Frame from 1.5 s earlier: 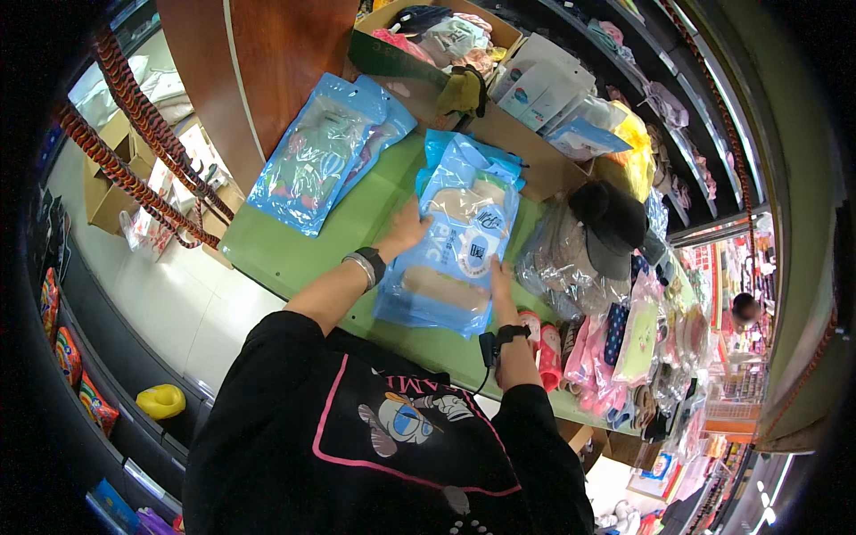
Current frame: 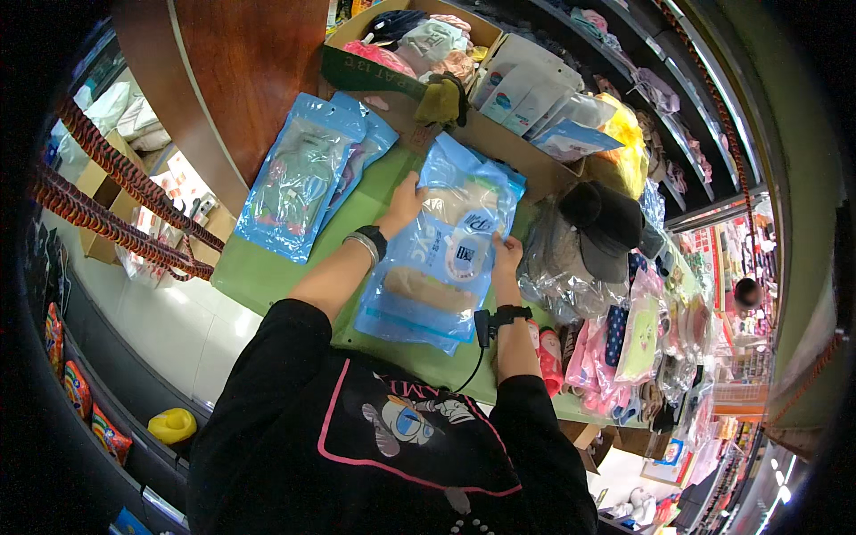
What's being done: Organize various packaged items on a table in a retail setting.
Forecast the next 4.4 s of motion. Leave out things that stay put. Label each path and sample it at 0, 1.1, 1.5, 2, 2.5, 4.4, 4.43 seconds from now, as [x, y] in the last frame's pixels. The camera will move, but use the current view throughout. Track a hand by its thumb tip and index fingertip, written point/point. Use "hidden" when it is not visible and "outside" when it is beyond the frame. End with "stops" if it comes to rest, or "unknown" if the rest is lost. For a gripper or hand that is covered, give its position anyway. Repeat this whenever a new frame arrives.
stack of large blue packaged hot water bottles: [441, 245] [443, 264] stops
small blue packages with gray-green hot water bottle: [302, 177] [302, 177] [302, 177] [302, 177] [303, 173] [326, 193] [323, 191]
left hand: [425, 185]/[416, 178] [415, 220]/[401, 200] [409, 223]/[394, 203] [323, 216]/[314, 202] [263, 200]/[248, 189] [282, 194]/[277, 191] [282, 193]/[276, 191]
right hand: [493, 231]/[499, 233] [491, 273]/[489, 267] [488, 269]/[486, 264] [495, 295]/[500, 286] [343, 226]/[354, 224] [350, 214]/[357, 211] [349, 212]/[357, 208]

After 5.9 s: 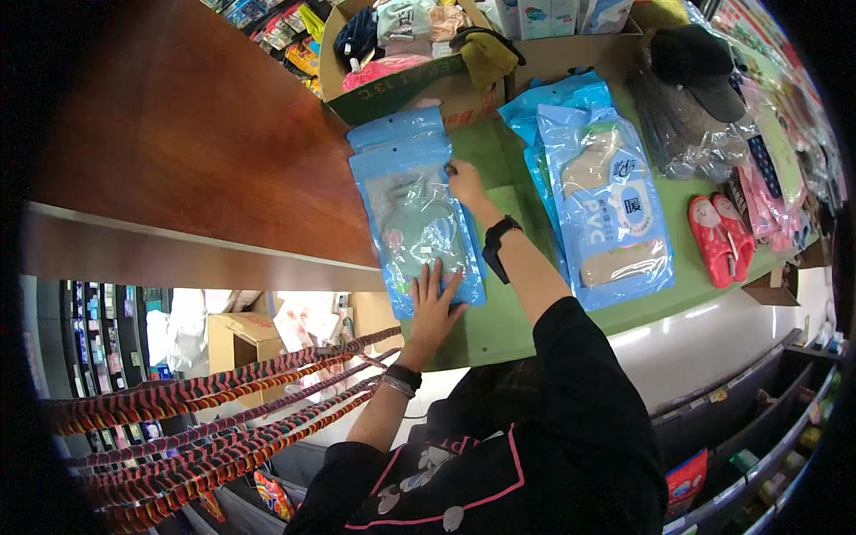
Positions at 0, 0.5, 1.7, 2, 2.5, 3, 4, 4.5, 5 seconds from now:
stack of large blue packaged hot water bottles: [605, 201] [605, 201] [588, 206] [552, 212] [544, 214] [550, 213] [558, 213] stops
pink package with lime-green hot water bottle: [778, 150] [778, 150] [778, 150] [778, 150] [778, 150] [778, 150] [778, 150] [783, 152] [818, 182]
left hand: [465, 303]/[459, 268] [463, 300]/[460, 267] [557, 215]/[526, 205] [510, 223]/[486, 214] [503, 223]/[471, 208] [521, 242]/[494, 214] [618, 252]/[616, 242] [627, 250]/[628, 240] [710, 230]/[704, 216]
right hand: [449, 165]/[446, 162] [483, 221]/[476, 211] [617, 164]/[615, 158] [582, 166]/[582, 157] [579, 169]/[590, 152] [604, 181]/[610, 171] [786, 201]/[789, 204] [787, 181]/[786, 176] [809, 215]/[809, 207]

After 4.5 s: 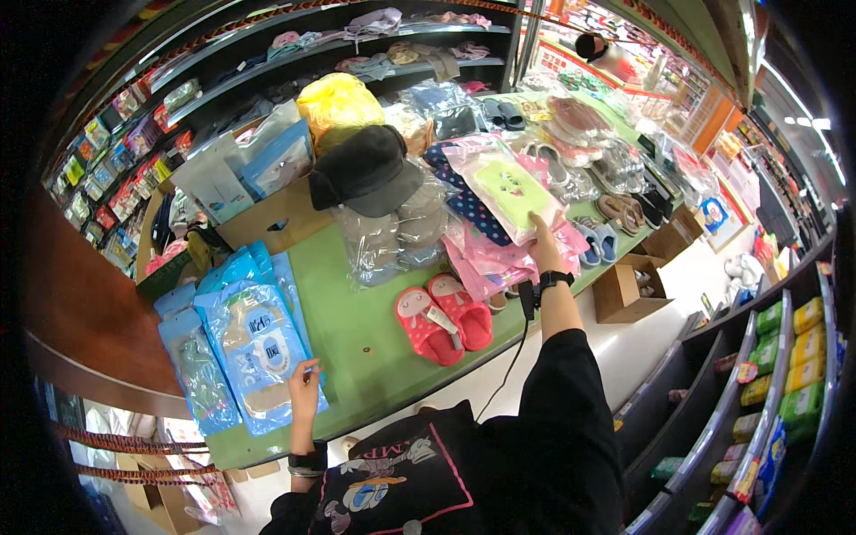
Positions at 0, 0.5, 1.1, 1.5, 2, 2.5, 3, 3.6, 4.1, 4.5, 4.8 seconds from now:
pink package with lime-green hot water bottle: [506, 187] [494, 199] [351, 287] [340, 296] [330, 295] [319, 317] [325, 296] [303, 286] stops
navy polka-dot hot water bottle: [468, 203] [468, 203] [468, 203] [468, 203] [468, 203] [468, 203] [468, 203] [477, 192] [472, 180] [373, 276] [356, 302]
left hand: [315, 366]/[317, 357] [355, 329]/[353, 318] [339, 310]/[314, 273] [343, 323]/[312, 278] [327, 325]/[305, 294] [309, 331]/[286, 320] [341, 348]/[348, 323] [347, 338]/[340, 314] [347, 327]/[343, 307] [337, 270]/[353, 268] [330, 300]/[323, 288]
right hand: [533, 210]/[533, 206] [517, 238]/[528, 226] [481, 309]/[447, 287] [438, 332]/[435, 294] [403, 327]/[399, 298] [359, 325]/[360, 312] [372, 317]/[373, 300] [520, 207]/[534, 206] [504, 186]/[509, 168] [407, 359]/[378, 355] [402, 377]/[375, 368]

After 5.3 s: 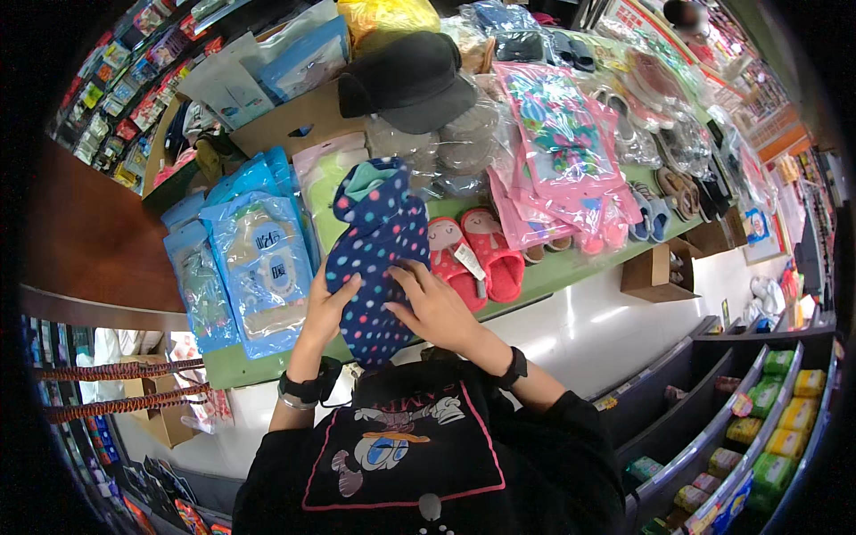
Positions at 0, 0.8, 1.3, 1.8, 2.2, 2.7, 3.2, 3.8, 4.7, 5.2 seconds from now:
navy polka-dot hot water bottle: [377, 261] [439, 224] [541, 159] [520, 175] stops
blue package with pink hot water bottle: [305, 60] [305, 60] [305, 60] [305, 60] [305, 60] [301, 64] [312, 78] [315, 55] [355, 136] [313, 145]
left hand: [360, 275]/[350, 246] [382, 267]/[378, 226] [301, 273]/[312, 253] [269, 269]/[276, 251] [268, 256]/[274, 247] [275, 167]/[277, 158] [302, 158]/[303, 147] [306, 161]/[308, 150] [297, 180]/[315, 155] [291, 200]/[297, 191]
right hand: [393, 306]/[395, 263] [498, 210]/[512, 183] [526, 176]/[538, 150] [407, 66]/[416, 61] [376, 34]/[381, 30] [320, 42]/[305, 21] [334, 68]/[318, 62] [334, 16]/[331, 19] [399, 63]/[389, 71] [341, 65]/[331, 76]

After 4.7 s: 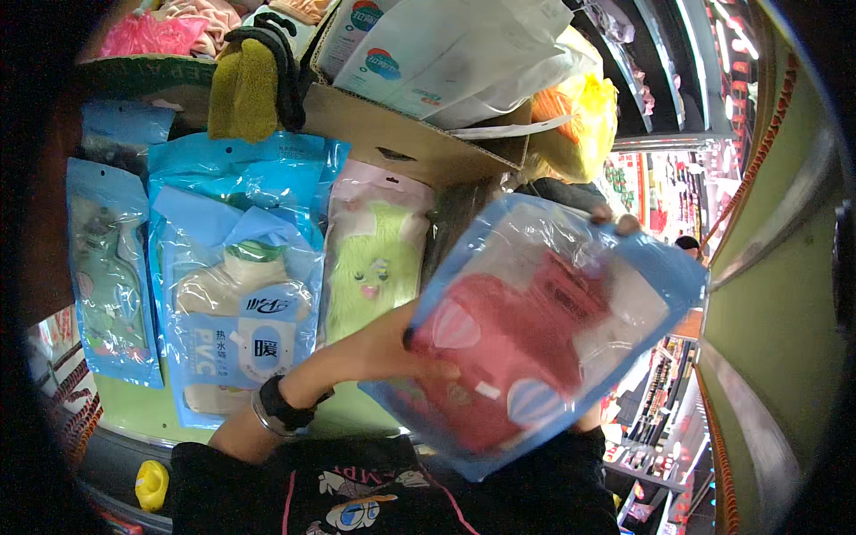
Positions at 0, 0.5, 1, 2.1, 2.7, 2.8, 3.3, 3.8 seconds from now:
blue package with pink hot water bottle: [524, 334] [441, 252] [398, 272] [378, 281] [326, 341] [303, 361] [296, 424] [333, 452]
left hand: [453, 364]/[464, 308] [381, 325]/[378, 296] [339, 362]/[335, 335] [316, 370]/[318, 339] [301, 424]/[293, 396] [288, 416]/[275, 387] [267, 448]/[257, 423] [323, 474]/[285, 444]
right hand: [591, 269]/[574, 255] [561, 205]/[533, 189] [519, 86]/[561, 27] [491, 147]/[505, 77] [389, 380]/[393, 351] [368, 386]/[368, 357] [351, 416]/[350, 391] [372, 428]/[371, 409]

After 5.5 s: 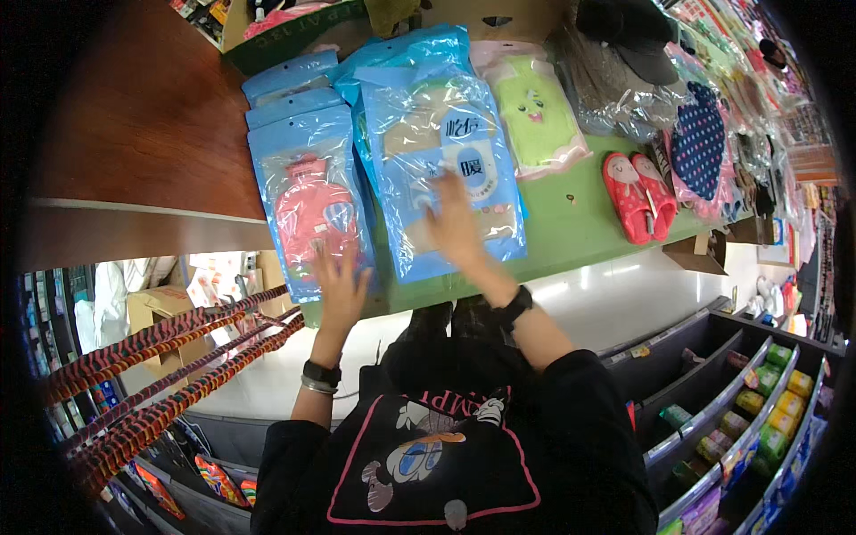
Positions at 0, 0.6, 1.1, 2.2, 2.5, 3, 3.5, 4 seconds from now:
left hand: [361, 266]/[342, 238] [375, 296]/[345, 258] [364, 294]/[324, 263] [436, 268]/[438, 233] [451, 269]/[450, 236] [459, 255]/[459, 223] [459, 260]/[465, 233] [477, 257]/[484, 221]
right hand: [424, 206]/[425, 183] [502, 169]/[508, 155] [495, 161]/[499, 149] [531, 164]/[528, 165] [542, 174]/[538, 177] [574, 223]/[571, 227] [579, 247]/[575, 248] [599, 243]/[595, 246]

